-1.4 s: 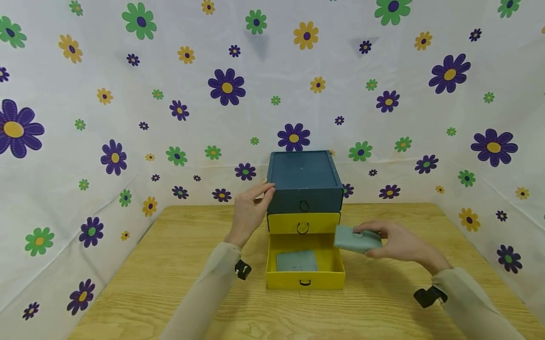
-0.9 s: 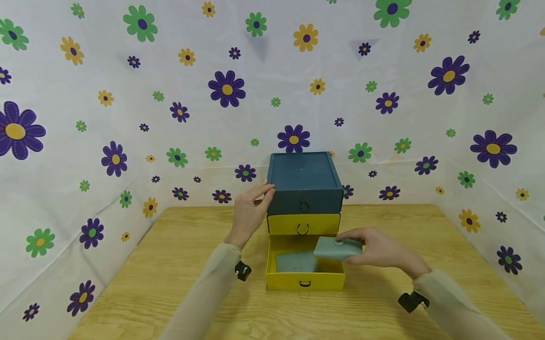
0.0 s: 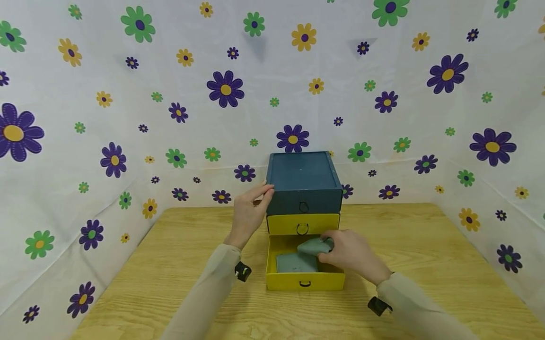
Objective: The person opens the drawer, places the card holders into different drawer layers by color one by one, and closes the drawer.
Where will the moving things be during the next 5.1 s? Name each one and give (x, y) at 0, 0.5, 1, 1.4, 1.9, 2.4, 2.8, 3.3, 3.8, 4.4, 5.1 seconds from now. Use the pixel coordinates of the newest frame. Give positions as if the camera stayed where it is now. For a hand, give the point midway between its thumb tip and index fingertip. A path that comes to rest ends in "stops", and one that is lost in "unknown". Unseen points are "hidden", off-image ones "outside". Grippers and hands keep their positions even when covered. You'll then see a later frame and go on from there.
right hand: (309, 243) (302, 244) (304, 243) (306, 245) (301, 257) (297, 267) (295, 276) (293, 282) (294, 285) (294, 276) (291, 264)

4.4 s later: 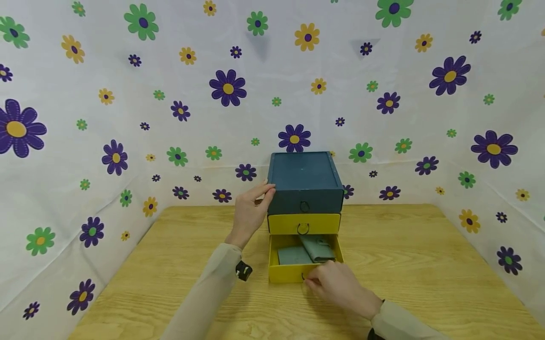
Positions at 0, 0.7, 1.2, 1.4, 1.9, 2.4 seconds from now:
yellow drawer with black loop handle: (306, 262) (303, 256) (303, 253) (304, 251) (303, 248) (304, 245)
right hand: (295, 276) (291, 264) (291, 259) (291, 258) (291, 250) (292, 247)

